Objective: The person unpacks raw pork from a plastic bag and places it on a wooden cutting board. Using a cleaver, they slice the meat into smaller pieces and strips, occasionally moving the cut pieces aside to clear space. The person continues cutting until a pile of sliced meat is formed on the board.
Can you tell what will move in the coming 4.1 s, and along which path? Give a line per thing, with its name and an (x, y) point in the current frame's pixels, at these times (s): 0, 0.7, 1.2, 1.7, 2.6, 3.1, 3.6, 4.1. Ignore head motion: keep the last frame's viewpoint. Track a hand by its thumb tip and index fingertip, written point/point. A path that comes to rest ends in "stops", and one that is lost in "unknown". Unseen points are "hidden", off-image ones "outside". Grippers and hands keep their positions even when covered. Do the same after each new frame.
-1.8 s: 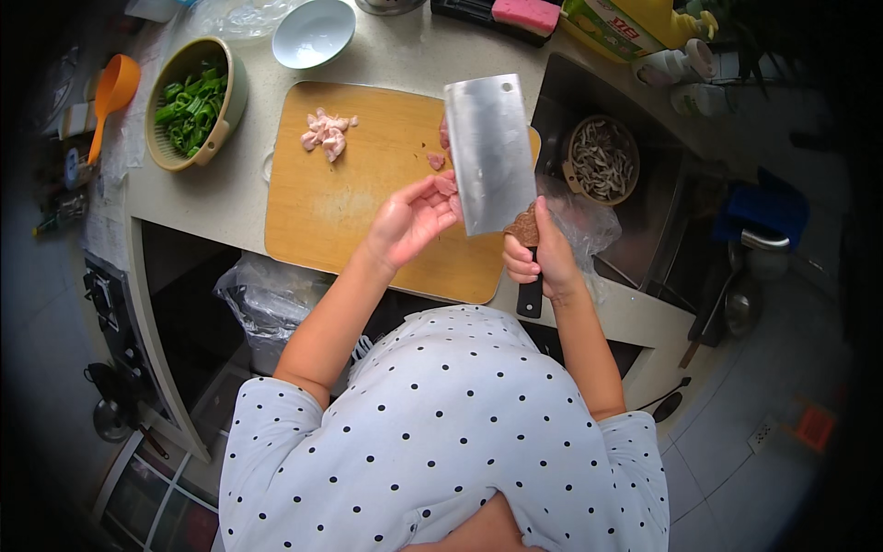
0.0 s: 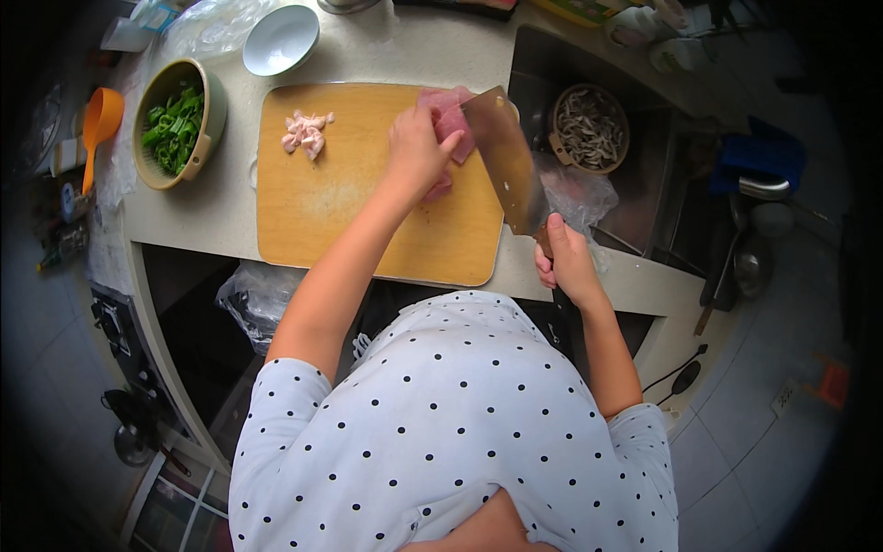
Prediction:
steel cleaver: (508, 166) (547, 158) (514, 169) (510, 177) (468, 171) (446, 174) (440, 184) (401, 138)
large slab of raw pork: (450, 124) (490, 132) stops
small chunk of raw pork: hidden hidden (394, 188) (402, 187) (403, 179) (425, 170) (428, 160) hidden
left hand: (452, 135)/(439, 119) (467, 141)/(457, 114) (373, 201)/(369, 187) (383, 207)/(378, 202) (413, 184)/(406, 164) (428, 174)/(426, 159) stops
right hand: (552, 214)/(531, 243) (583, 216)/(563, 250) (556, 226)/(543, 256) (552, 232)/(539, 261) (500, 224)/(496, 223) (480, 229)/(480, 224) (480, 239)/(485, 232) (440, 192)/(447, 185)

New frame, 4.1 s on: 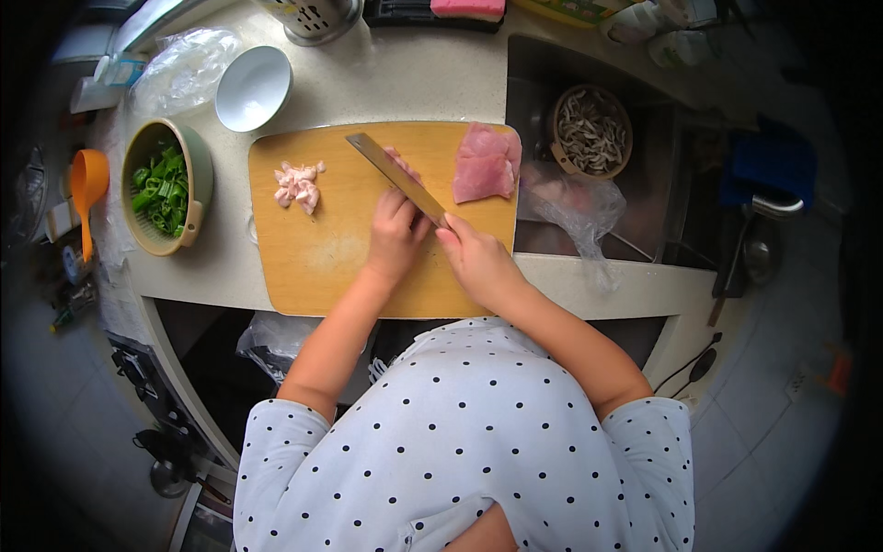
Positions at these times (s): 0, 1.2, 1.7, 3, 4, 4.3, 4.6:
steel cleaver: (397, 179) (433, 200) (438, 211) (441, 222) (443, 211) (425, 174) (429, 205)
left hand: (427, 209)/(422, 192) (415, 236)/(407, 215) (424, 222)/(421, 208) (418, 223)/(416, 202) (430, 215)/(428, 207) (427, 217)/(426, 210) (422, 225)/(424, 213)
right hand: (444, 235)/(450, 222) (480, 258)/(479, 246) (485, 264)/(482, 253) (484, 270)/(482, 259) (479, 261)/(475, 262) (463, 219)/(459, 226) (475, 251)/(471, 250)

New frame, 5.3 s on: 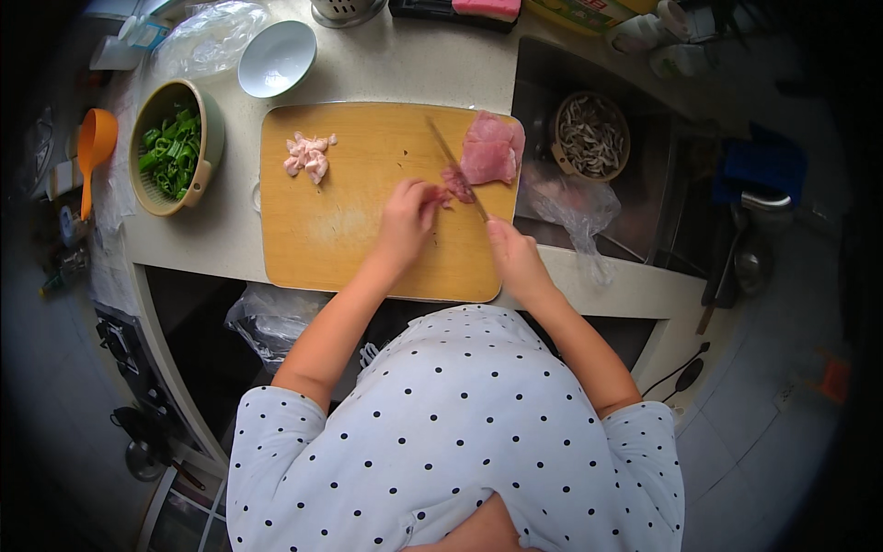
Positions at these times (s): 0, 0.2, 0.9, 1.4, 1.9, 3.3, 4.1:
steel cleaver: (458, 170) (460, 161) (490, 181) (469, 186) (458, 185) (309, 50) (499, 115)
white bowl: (277, 58) (277, 58) (277, 58) (277, 58) (277, 58) (277, 58) (362, 57)
small chunk of raw pork: (433, 193) (427, 169) (415, 201) (406, 223) stops
bunch of lean pork slices: (455, 186) (455, 186) (452, 206) (447, 210) (454, 214) hidden (354, 71)
left hand: (431, 204)/(430, 189) (429, 196)/(426, 175) (447, 203)/(450, 192) (434, 197)/(441, 179) (450, 190)/(452, 173) (278, 77)/(292, 48) (396, 90)/(395, 86)
right hand: (488, 222)/(483, 221) (491, 218)/(486, 225) (529, 221)/(515, 255) (512, 214)/(504, 245) (499, 210)/(495, 261) (354, 49)/(342, 85) (552, 147)/(526, 194)

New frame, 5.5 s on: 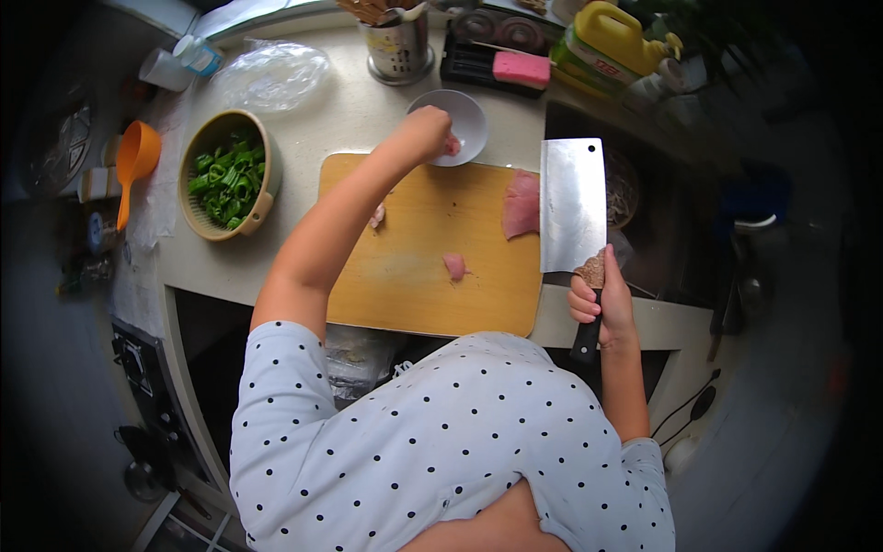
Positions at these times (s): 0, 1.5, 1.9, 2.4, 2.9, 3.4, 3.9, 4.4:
steel cleaver: (573, 208) (580, 243) (508, 261) (505, 262) (507, 268) (510, 269) (511, 279) (504, 281)
small chunk of raw pork: (454, 266) (454, 266) (465, 266) (479, 264) (497, 249) stops
left hand: (449, 146)/(447, 139) (450, 152)/(457, 144) (458, 268)/(463, 258) (470, 276)/(475, 267) (490, 264)/(492, 255) stops
right hand: (607, 246)/(584, 277) (606, 283)/(594, 317) (547, 320)/(543, 296) (539, 318)/(538, 288) (543, 328)/(545, 303) (546, 319)/(541, 304) (554, 332)/(554, 314) (532, 332)/(544, 302)

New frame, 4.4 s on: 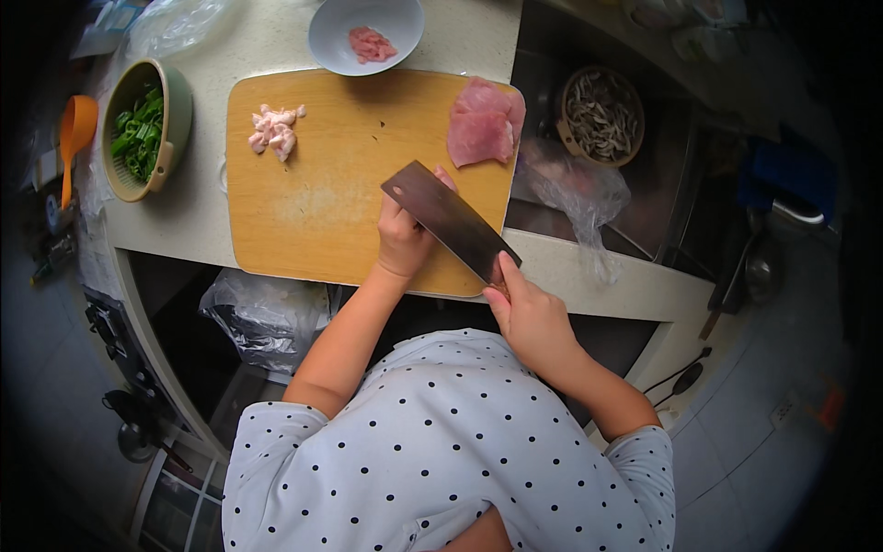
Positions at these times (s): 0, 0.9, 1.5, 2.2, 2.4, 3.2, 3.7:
steel cleaver: (451, 224) (435, 173) (473, 177) (458, 187) (439, 209) (402, 176) (408, 179)
small chunk of raw pork: (443, 179) (427, 165) (423, 183) (425, 185) (440, 197) (421, 174) (421, 181)
left hand: (437, 196)/(438, 188) (434, 205)/(433, 188) (424, 182)/(416, 170) (413, 191)/(414, 184) (413, 200)/(418, 191) (411, 192)/(418, 181) (417, 202)/(421, 188)
right hand: (484, 294)/(505, 254) (474, 237)/(477, 213) (517, 243)/(496, 240) (499, 261)/(495, 240) (490, 283)/(495, 253) (459, 235)/(464, 212) (457, 240)/(461, 226)

